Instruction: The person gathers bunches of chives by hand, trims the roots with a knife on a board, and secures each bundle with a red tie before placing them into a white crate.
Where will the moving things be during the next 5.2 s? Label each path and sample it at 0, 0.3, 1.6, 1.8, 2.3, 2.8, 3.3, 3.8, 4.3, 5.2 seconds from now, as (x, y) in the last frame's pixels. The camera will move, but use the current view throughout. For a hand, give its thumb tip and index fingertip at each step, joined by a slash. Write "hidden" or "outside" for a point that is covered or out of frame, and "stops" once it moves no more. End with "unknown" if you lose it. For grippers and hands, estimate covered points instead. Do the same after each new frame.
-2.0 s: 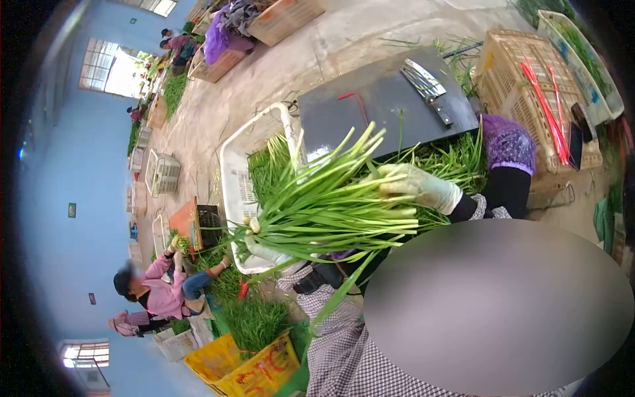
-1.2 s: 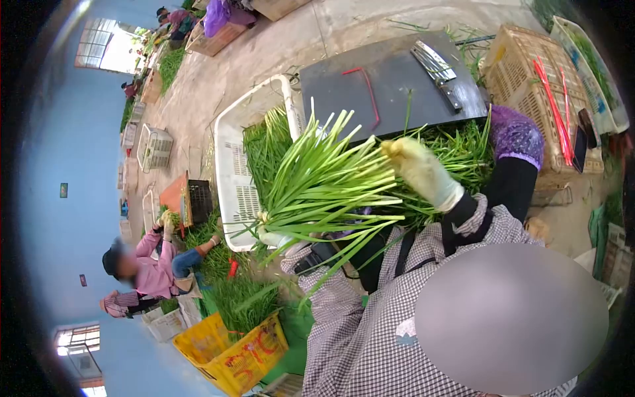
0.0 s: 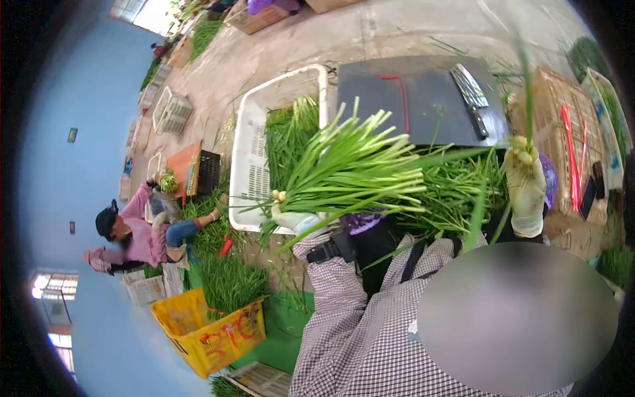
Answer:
bunch of green chives: (337, 174) (324, 184) (347, 178) (347, 177) (346, 180) (336, 179) (339, 178) (339, 178) (339, 173) (344, 177)
left hand: (275, 202)/(278, 192) (270, 197)/(269, 178) (272, 201)/(283, 189) (271, 204)/(282, 192) (272, 203)/(284, 187) (270, 201)/(281, 188) (270, 204)/(278, 187) (294, 203)/(284, 188) (282, 197)/(275, 188) (284, 200)/(281, 188)
right hand: (530, 151)/(520, 141) (381, 175)/(373, 170) (405, 225)/(397, 221) (409, 201)/(403, 211) (471, 215)/(477, 209) (379, 193)/(371, 187) (382, 204)/(383, 198) (411, 175)/(414, 179) (401, 173)/(403, 170) (467, 206)/(474, 200)

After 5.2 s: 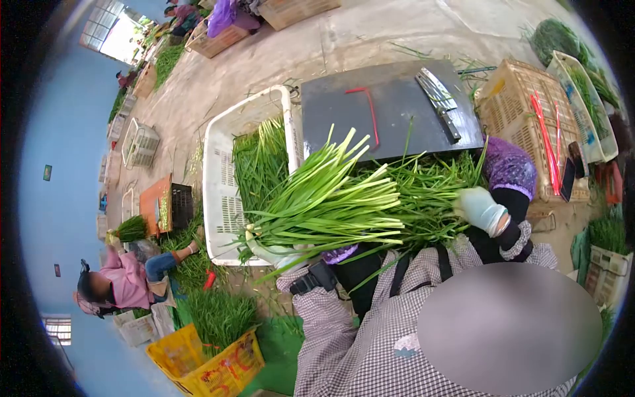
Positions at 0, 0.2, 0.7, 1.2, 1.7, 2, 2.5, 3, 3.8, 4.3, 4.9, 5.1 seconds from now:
bunch of green chives: (317, 203) (321, 203) (319, 205) (320, 205) (319, 204) (318, 205) (313, 205) (321, 202) (323, 202) (331, 202) (327, 204) (321, 204)
left hand: (259, 237)/(254, 223) (282, 228)/(252, 221) (276, 228)/(253, 219) (278, 228)/(254, 217) (265, 232)/(257, 218) (248, 228)/(255, 219) (245, 228)/(249, 222) (274, 231)/(259, 215) (246, 238)/(253, 218) (289, 227)/(259, 221) (270, 227)/(259, 219) (266, 227)/(258, 220)
right hand: (448, 214)/(454, 208) (403, 197)/(398, 187) (398, 197)/(394, 200) (388, 205)/(375, 200) (444, 184)/(443, 184) (383, 194)/(380, 183) (375, 170)/(378, 176) (374, 170)/(370, 170) (389, 191)/(386, 186) (400, 211)/(389, 212) (395, 205)/(393, 205) (437, 190)/(431, 187)

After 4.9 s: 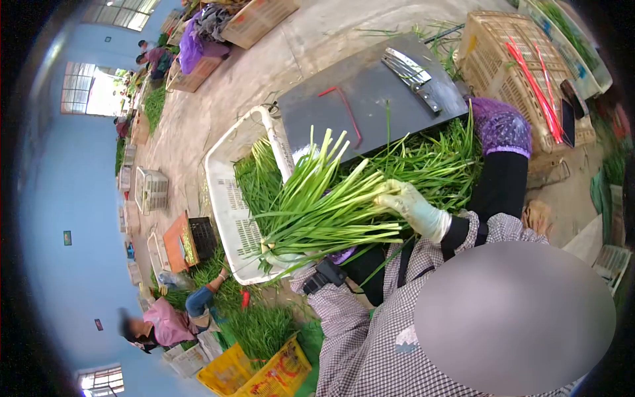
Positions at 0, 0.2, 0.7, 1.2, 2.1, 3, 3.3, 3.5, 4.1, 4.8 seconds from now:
bunch of green chives: (319, 210) (321, 209) (316, 212) (301, 216) (287, 220) (315, 214) (342, 216) (330, 191) (321, 207) (311, 209)
left hand: (276, 242)/(267, 236) (274, 243)/(267, 237) (263, 244)/(272, 230) (227, 239)/(237, 226) (184, 259)/(198, 256) (188, 257)/(212, 262) (191, 230)/(212, 239) (215, 172)/(225, 154) (212, 194)/(227, 194) (201, 200)/(212, 192)
right hand: (379, 199)/(378, 198) (417, 173)/(412, 172) (405, 196)/(411, 174) (412, 205)/(414, 184) (424, 132)/(427, 128) (412, 128)/(398, 70) (377, 160)/(352, 170) (401, 168)/(371, 202) (406, 168)/(376, 181) (393, 197)/(394, 183)

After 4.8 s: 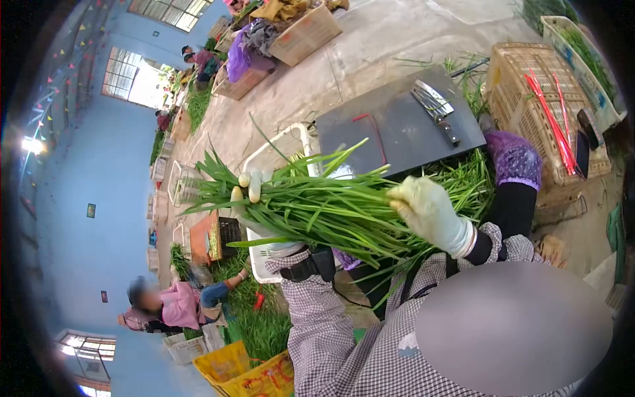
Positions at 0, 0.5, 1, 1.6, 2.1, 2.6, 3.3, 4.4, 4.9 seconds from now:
bunch of green chives: (317, 210) (322, 213) (328, 222) (330, 224) (339, 215) (369, 183) (418, 121) (395, 151) (397, 150)
left hand: (235, 190)/(245, 185) (234, 199)/(244, 203) (224, 221)/(232, 232) (216, 224)/(225, 238) (237, 177)/(249, 180) (315, 136)/(327, 121) (346, 142)/(343, 144) (393, 172)/(420, 168) (408, 176)/(425, 173)
right hand: (389, 212)/(391, 200) (402, 241)/(414, 223) (402, 197)/(408, 180) (450, 187)/(452, 182) (397, 195)/(367, 182) (397, 216)/(384, 218) (420, 150)/(418, 151) (431, 175)/(435, 175) (418, 171)/(432, 171)

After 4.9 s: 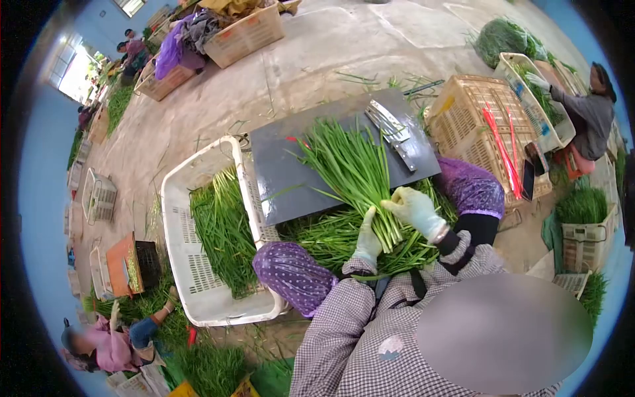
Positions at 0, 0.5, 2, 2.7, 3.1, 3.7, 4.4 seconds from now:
bunch of green chives: (359, 179) (357, 177) (370, 170) (381, 168) (381, 170) (370, 172) (367, 174)
left hand: (370, 207)/(386, 203) (374, 207)/(385, 204) (396, 215)/(391, 204) (409, 216)/(391, 202) (381, 210)/(384, 207) (379, 211)/(389, 209) (372, 209)/(385, 205)
right hand: (386, 204)/(398, 203) (383, 218)/(387, 215) (385, 189)/(392, 162) (391, 202)/(399, 178) (397, 194)/(403, 186) (399, 191)/(400, 173) (412, 183)/(410, 184)

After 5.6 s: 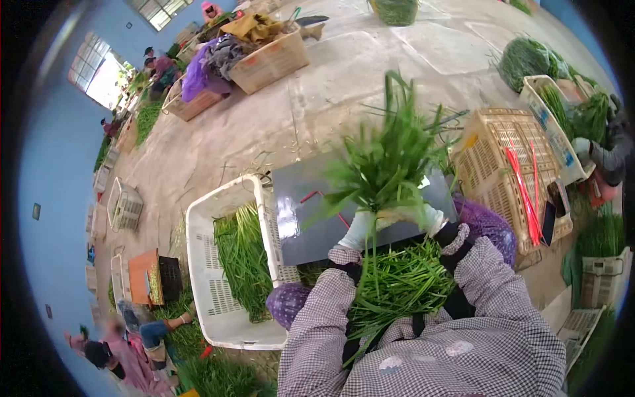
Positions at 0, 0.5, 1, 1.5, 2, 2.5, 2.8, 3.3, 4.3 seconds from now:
bunch of green chives: (385, 174) (314, 204) (299, 241) (290, 255) (289, 254) (275, 266) (293, 256) (294, 263) (250, 263)
left hand: (380, 201)/(385, 191) (331, 204)/(330, 187) (326, 240)/(323, 213) (309, 254)/(311, 240) (343, 264)/(337, 250) (304, 257)/(300, 247) (339, 252)/(337, 241) (307, 251)/(313, 242) (247, 254)/(257, 239)
right hand: (387, 217)/(381, 197) (412, 187)/(410, 171) (384, 241)/(387, 238) (448, 229)/(438, 230) (381, 262)/(379, 249) (452, 247)/(450, 240) (382, 270)/(383, 256) (423, 248)/(418, 248) (399, 295)/(399, 276)

